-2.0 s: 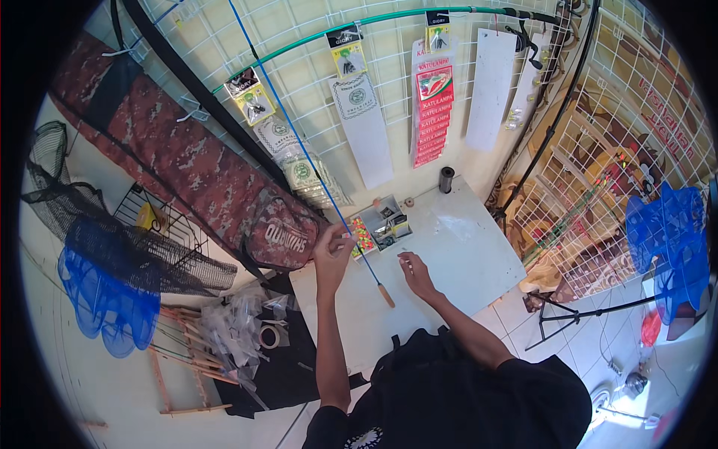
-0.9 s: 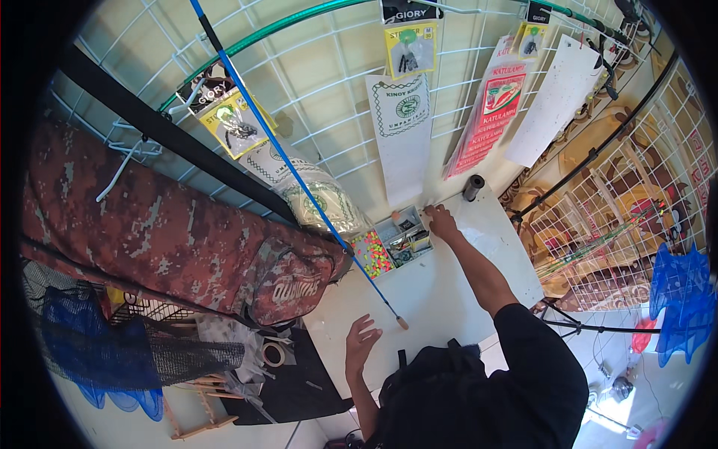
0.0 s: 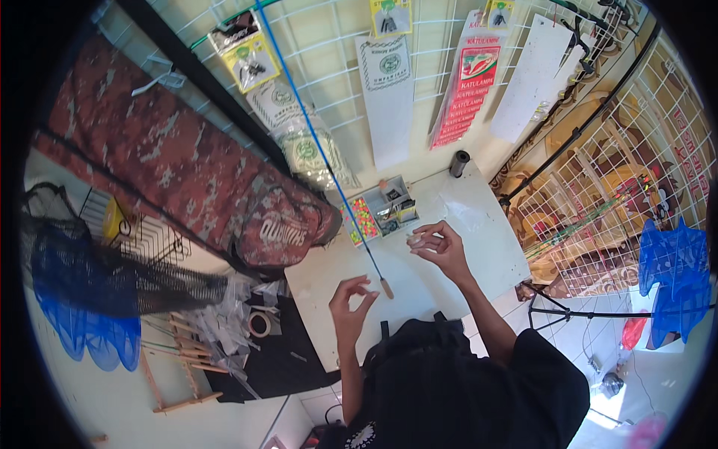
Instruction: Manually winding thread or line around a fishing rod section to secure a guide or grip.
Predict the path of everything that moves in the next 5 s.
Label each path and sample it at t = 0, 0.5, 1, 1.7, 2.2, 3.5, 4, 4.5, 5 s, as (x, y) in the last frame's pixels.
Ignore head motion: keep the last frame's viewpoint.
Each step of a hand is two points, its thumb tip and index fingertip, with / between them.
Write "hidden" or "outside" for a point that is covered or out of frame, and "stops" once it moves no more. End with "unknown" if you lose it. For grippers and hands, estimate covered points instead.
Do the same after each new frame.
small spool of fishing line: (414, 240) (380, 314) (376, 329) (377, 329) (377, 327) (380, 322) (378, 320) (369, 321) (356, 321)
thin rubber band: hidden hidden hidden hidden hidden (400, 308) (403, 306) (416, 287) (425, 246)
left hand: (377, 294)/(363, 276) (392, 302)/(381, 285) (394, 312)/(382, 297) (396, 314)/(385, 301) (396, 315)/(387, 302) (397, 312)/(393, 297) (397, 317)/(386, 300) (384, 318)/(379, 301) (380, 316)/(363, 296)
right hand: (417, 252)/(424, 238) (403, 294)/(402, 286) (405, 308)/(403, 299) (406, 310)/(403, 299) (408, 307)/(408, 299) (405, 311)/(407, 303) (418, 308)/(413, 306) (436, 288)/(430, 289) (419, 263)/(417, 252)

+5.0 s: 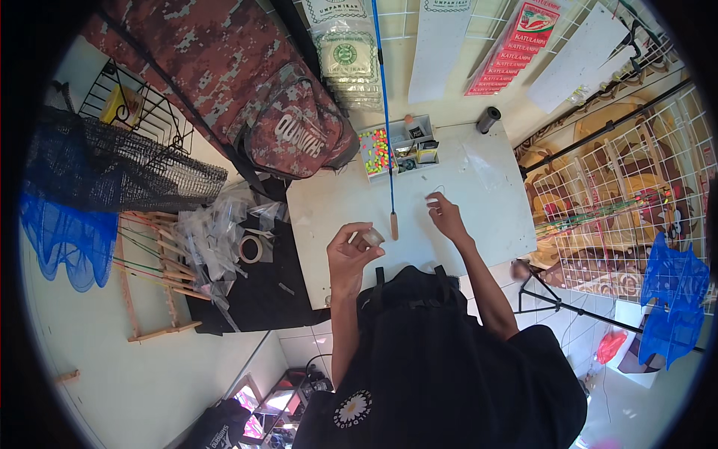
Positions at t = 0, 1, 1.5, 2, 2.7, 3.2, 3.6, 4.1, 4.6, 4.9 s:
small spool of fishing line: (372, 237) (388, 245) (411, 238) (410, 234) (437, 221) (436, 218) (409, 231) (423, 224) (466, 221) (450, 221)
left hand: (385, 252)/(370, 226) (398, 250)/(381, 238) (374, 242)/(367, 234) (366, 236)/(358, 232) (250, 251)/(244, 250) (249, 256)/(242, 246) (423, 252)/(412, 225) (354, 235)/(357, 237) (181, 294)/(180, 292) (251, 259)/(252, 254)
right hand: (428, 209)/(428, 198) (397, 256)/(393, 233) (415, 247)/(408, 226) (412, 242)/(411, 227) (434, 227)/(438, 216) (437, 226)/(440, 210) (417, 241)/(415, 222) (429, 235)/(431, 219) (459, 227)/(465, 214) (446, 228)/(450, 217)

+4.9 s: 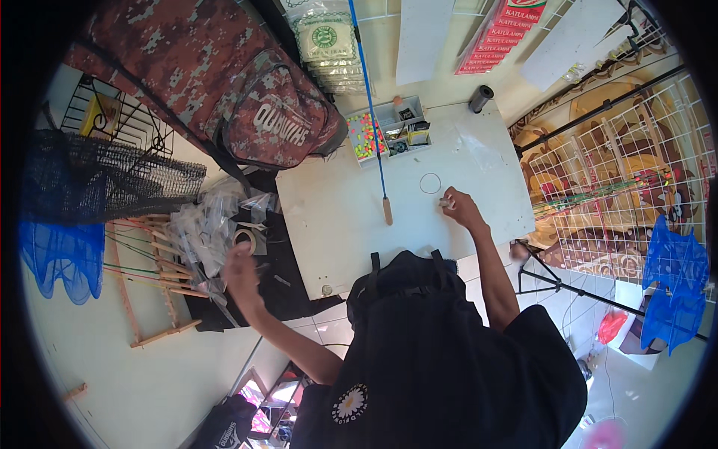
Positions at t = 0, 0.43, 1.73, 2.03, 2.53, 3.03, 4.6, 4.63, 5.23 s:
blue fishing rod with cork handle: (365, 73) (365, 73) (365, 73) (365, 73) (365, 73) (365, 73) (328, 74) stops
small spool of fishing line: (447, 203) (432, 193) (434, 199) stops
left hand: (243, 253)/(243, 248) (341, 237)/(338, 216) (323, 263)/(322, 262) (317, 261)/(315, 261) (302, 260)/(299, 260) (386, 237)/(380, 231) (354, 148)/(349, 138) (354, 149)/(349, 139) unknown
right hand: (443, 210)/(446, 199) (424, 195)/(427, 178) (502, 158)/(494, 164) (530, 153)/(523, 157) (554, 151)/(550, 156) (422, 188)/(406, 170) (381, 189)/(385, 186) (380, 190)/(385, 186) (375, 186)/(378, 182)

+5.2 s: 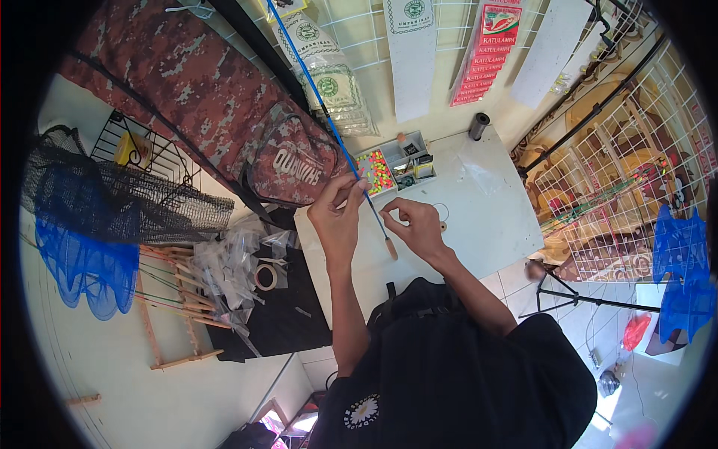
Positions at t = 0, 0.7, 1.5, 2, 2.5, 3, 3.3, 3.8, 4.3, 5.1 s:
blue fishing rod with cork handle: (331, 121) (330, 121) (331, 140) (333, 139) (344, 135) (346, 134) (343, 125) (365, 132) (367, 133) (385, 127)
right hand: (384, 217)/(387, 214) (381, 213)/(383, 210) (397, 236)/(395, 230) (395, 232)/(392, 225) (391, 228)/(385, 218) (409, 197)/(404, 193) (401, 167)/(398, 160) (390, 164)/(395, 161) (393, 169)/(394, 166) (392, 147)/(389, 138)

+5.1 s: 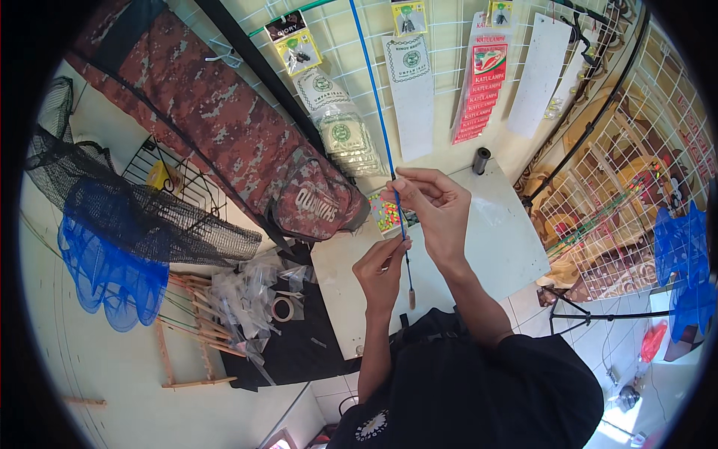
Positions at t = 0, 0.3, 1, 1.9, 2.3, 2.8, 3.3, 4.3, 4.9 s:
blue fishing rod with cork handle: (392, 168) (388, 165) (400, 160) (407, 181) (418, 184) (421, 181) (420, 184) (430, 180) (449, 182)
left hand: (404, 245)/(402, 234) (404, 244)/(401, 231) (403, 245)/(401, 231) (330, 301)/(326, 286) (400, 216)/(395, 192) (410, 206)/(407, 192) (411, 206)/(408, 193) (419, 200)/(418, 187) (425, 205)/(426, 193)
right hand: (398, 185)/(395, 177) (398, 185)/(396, 172) (417, 131)/(406, 134) (417, 181)/(411, 183) (425, 187)/(421, 188) (439, 183)/(428, 182) (445, 179)/(437, 172) (459, 160)/(448, 157) (512, 127)/(498, 125)

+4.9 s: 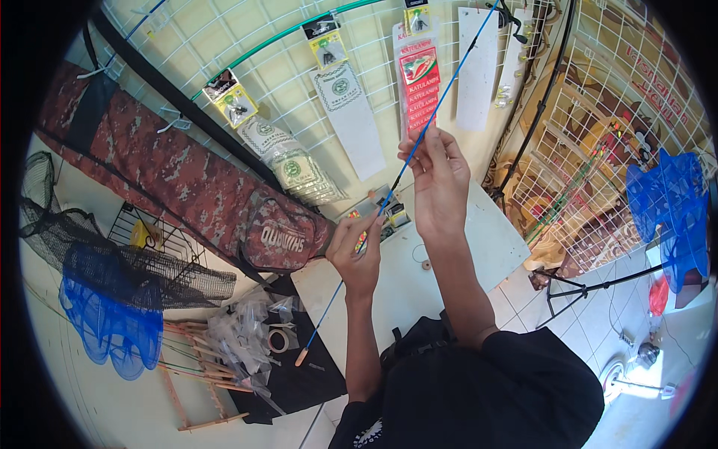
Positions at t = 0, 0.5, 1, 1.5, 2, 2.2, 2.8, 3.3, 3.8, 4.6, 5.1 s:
blue fishing rod with cork handle: (389, 198) (446, 170) (474, 138) (466, 137) stops
left hand: (376, 222)/(373, 212) (420, 206)/(415, 185) (467, 144)/(465, 140) (465, 138)/(463, 133) (464, 139)/(462, 133) (464, 139)/(462, 134) (465, 143)/(465, 135) (461, 142)/(460, 135) stops
right hand: (437, 132)/(425, 132) (487, 108)/(477, 111) (502, 111)/(491, 110) (500, 106)/(489, 106) (498, 102)/(489, 100) (498, 95)/(490, 93) (495, 96)/(487, 96) (509, 77)/(500, 75) (539, 52)/(531, 52) (549, 46)/(541, 48) (550, 45)/(545, 44)

